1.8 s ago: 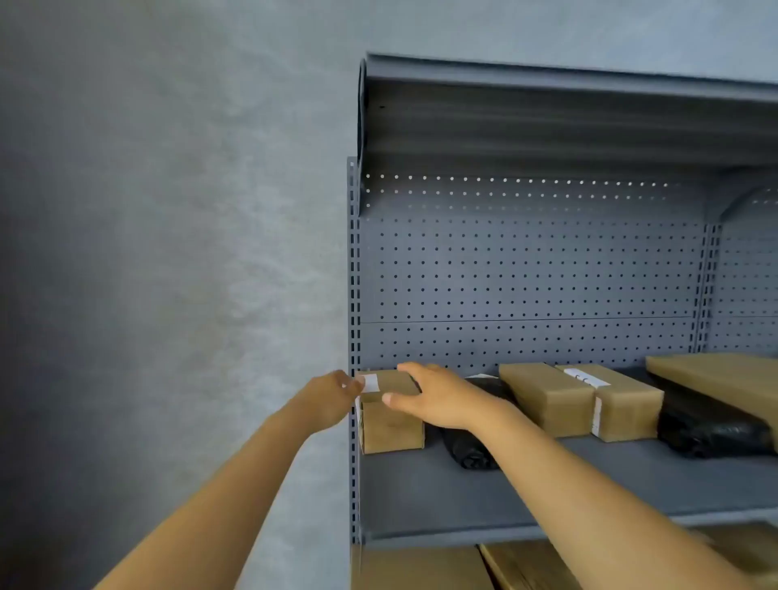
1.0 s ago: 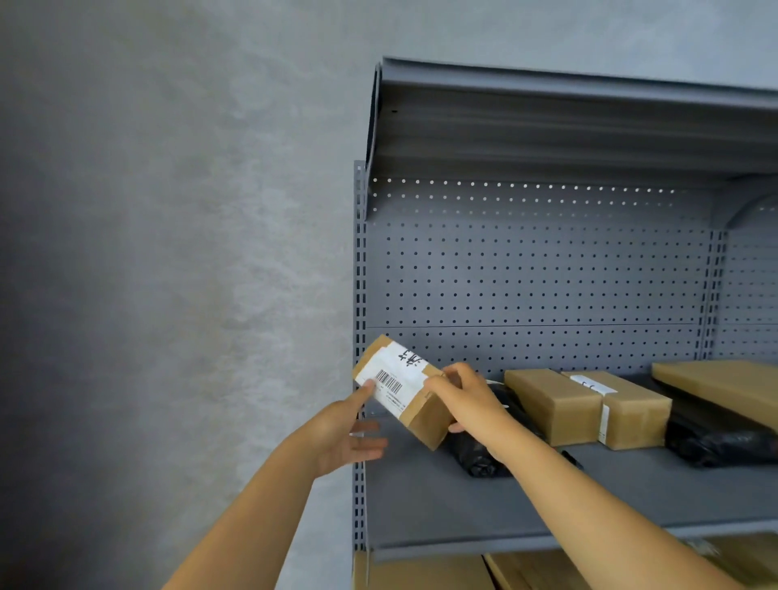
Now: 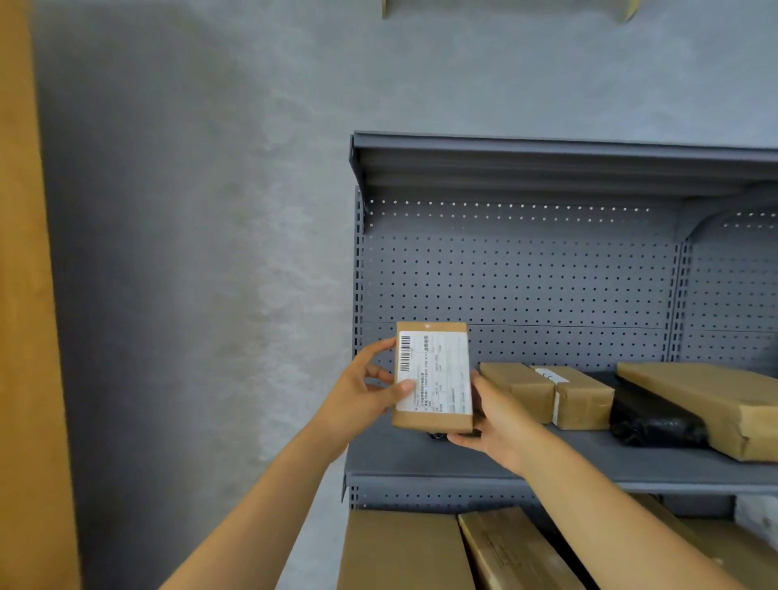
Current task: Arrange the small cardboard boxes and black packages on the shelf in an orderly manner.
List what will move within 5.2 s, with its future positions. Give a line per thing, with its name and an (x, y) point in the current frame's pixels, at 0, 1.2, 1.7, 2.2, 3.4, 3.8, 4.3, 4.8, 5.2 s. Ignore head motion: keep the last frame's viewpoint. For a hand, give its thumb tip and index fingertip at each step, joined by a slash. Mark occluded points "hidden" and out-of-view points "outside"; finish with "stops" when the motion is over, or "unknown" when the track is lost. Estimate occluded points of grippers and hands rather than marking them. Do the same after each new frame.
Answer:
small cardboard box with white shipping label: (433, 376) (379, 372) stops
black plastic mailer with white label: (441, 403) (441, 403) (441, 403) (454, 388) (563, 391) (591, 426) (500, 406) (451, 399) (465, 405)
left hand: (414, 381)/(399, 339) (362, 381)/(366, 348) (408, 392)/(408, 403) (434, 393)/(440, 399) (509, 358)/(480, 348) (499, 404)/(498, 405) (455, 410)/(451, 393) (421, 403)/(415, 388) (454, 373)/(441, 365)
right hand: (464, 368)/(443, 375) (392, 375)/(397, 363) (420, 401)/(443, 383) (436, 409)/(454, 389) (553, 422)/(545, 397) (580, 425)/(568, 412) (510, 414)/(499, 401) (461, 409)/(460, 405) (487, 386)/(497, 398)

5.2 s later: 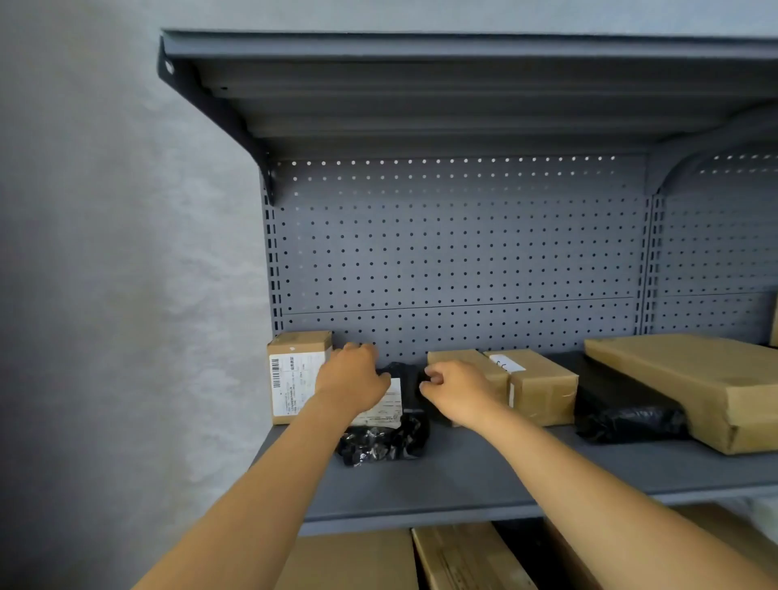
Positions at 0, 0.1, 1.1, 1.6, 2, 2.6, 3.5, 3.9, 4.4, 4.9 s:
small cardboard box with handwritten sticker: (468, 377) (468, 377) (459, 358) (464, 337) (479, 328) (499, 339) (472, 377) (456, 383) (474, 388) (474, 388)
small cardboard box with white shipping label: (535, 386) (535, 386) (535, 386) (535, 386) (535, 386) (535, 386) (535, 386) (535, 386) (529, 386) (548, 331)
left hand: (385, 371)/(371, 361) (411, 368)/(397, 368) (462, 335)/(448, 357) (458, 343)/(448, 339) (467, 346)/(468, 337) (492, 349)/(475, 329) (449, 369)/(448, 370) (445, 371)/(438, 371) (445, 356)/(432, 341) (523, 335)/(486, 332)
right hand: (425, 385)/(438, 397) (449, 375)/(455, 384) (483, 357)/(464, 316) (508, 323)/(500, 293) (506, 319)/(488, 325) (514, 359)/(511, 319) (490, 377)/(475, 366) (467, 379)/(462, 366) (505, 383)/(538, 355) (583, 312)/(563, 320)

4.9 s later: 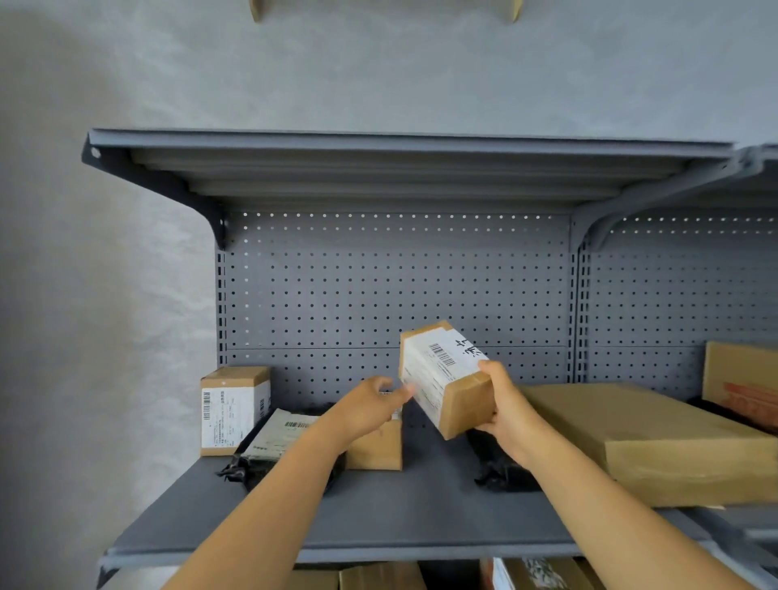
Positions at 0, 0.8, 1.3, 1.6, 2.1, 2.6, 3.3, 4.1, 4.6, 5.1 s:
small cardboard box with white shipping label: (446, 378) (478, 415) (515, 415) (488, 407) (447, 401) (427, 407) stops
long black plastic mailer with white label: (501, 468) (501, 468) (501, 468) (501, 468) (501, 468) (501, 468) (501, 468) (531, 429) (558, 388) (556, 378)
left hand: (416, 382)/(397, 377) (498, 403)/(427, 371) (477, 413)/(464, 376) (450, 401)/(442, 376) (425, 398)/(415, 384) (407, 401)/(398, 394) (503, 432)/(483, 459) (513, 418)/(512, 415) (503, 389)/(492, 414) (527, 401)/(511, 383)
right hand: (477, 362)/(466, 368) (482, 429)/(495, 378) (519, 434)/(504, 401) (499, 410)/(493, 386) (466, 408)/(462, 384) (453, 415)/(444, 379) (508, 457)/(504, 417) (512, 461)/(513, 400) (563, 383)/(572, 379) (607, 402)/(604, 386)

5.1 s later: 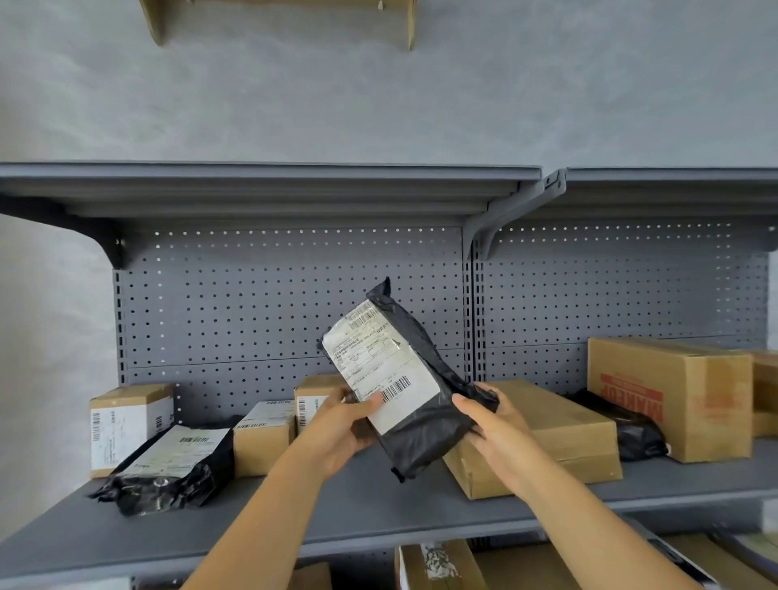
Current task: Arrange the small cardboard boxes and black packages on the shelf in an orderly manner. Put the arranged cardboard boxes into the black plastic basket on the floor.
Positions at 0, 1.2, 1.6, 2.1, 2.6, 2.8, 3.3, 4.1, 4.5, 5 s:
long black plastic mailer with white label: (399, 380) (391, 421) (389, 445) stops
large flat square cardboard box: (541, 435) (541, 435) (541, 435) (541, 435) (541, 435) (516, 438) (513, 399) (545, 375) (530, 373) (529, 383)
left hand: (385, 402)/(379, 387) (380, 421)/(377, 414) (377, 437)/(371, 440) (384, 408)/(369, 416) (451, 406)/(437, 429) (460, 410)/(450, 430) (482, 398)/(446, 388) (518, 444)/(461, 403) (588, 370)/(527, 350) (522, 363)/(473, 362)
right hand: (451, 399)/(457, 385) (422, 436)/(421, 405) (394, 441)/(394, 424) (390, 403)/(393, 373) (545, 395)/(548, 383) (566, 406)/(574, 417) (584, 399)/(580, 388) (624, 384)/(625, 355) (565, 431)/(579, 355) (571, 434)/(552, 383)

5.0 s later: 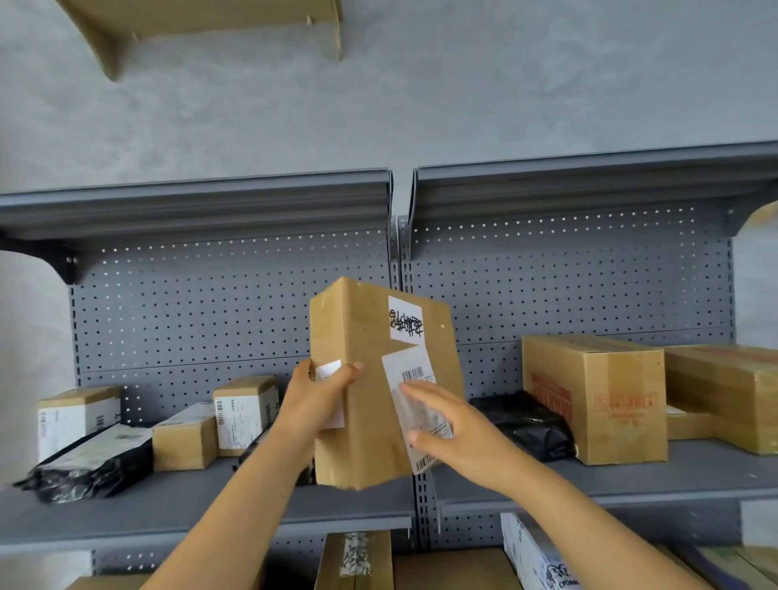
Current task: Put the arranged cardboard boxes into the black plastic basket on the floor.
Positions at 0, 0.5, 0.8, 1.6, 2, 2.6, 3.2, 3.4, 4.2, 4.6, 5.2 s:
large flat square cardboard box: (387, 381) (371, 390) (368, 391) outside hidden hidden hidden hidden hidden hidden hidden
left hand: (363, 361)/(341, 361) (285, 374)/(310, 377) (277, 382)/(308, 382) outside outside unknown
right hand: (407, 431)/(397, 381) (443, 389)/(443, 382) (444, 379)/(438, 380) outside unknown

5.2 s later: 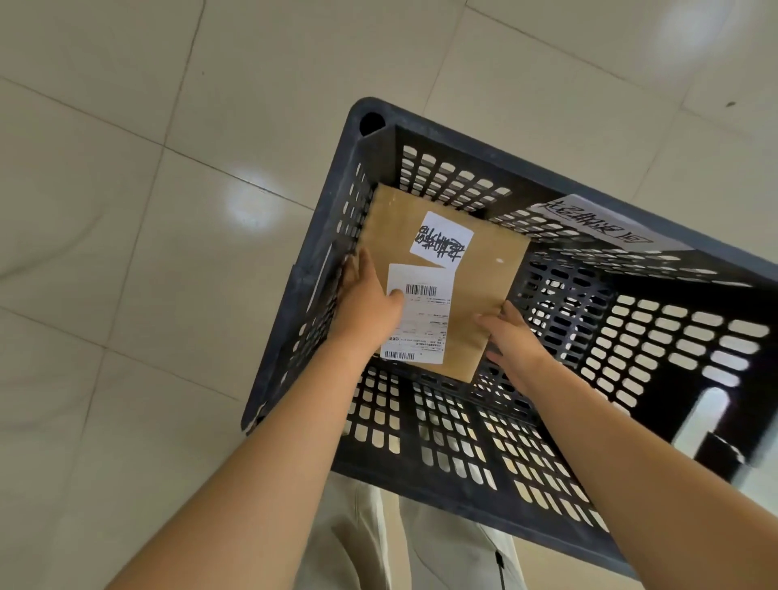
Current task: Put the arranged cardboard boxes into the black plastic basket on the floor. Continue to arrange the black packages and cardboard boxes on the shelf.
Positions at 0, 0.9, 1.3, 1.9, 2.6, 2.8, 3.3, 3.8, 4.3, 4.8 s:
large flat square cardboard box: (435, 282) outside hidden hidden hidden hidden hidden hidden hidden hidden
left hand: (398, 287)/(359, 241) outside unknown
right hand: (472, 319)/(498, 303) outside unknown

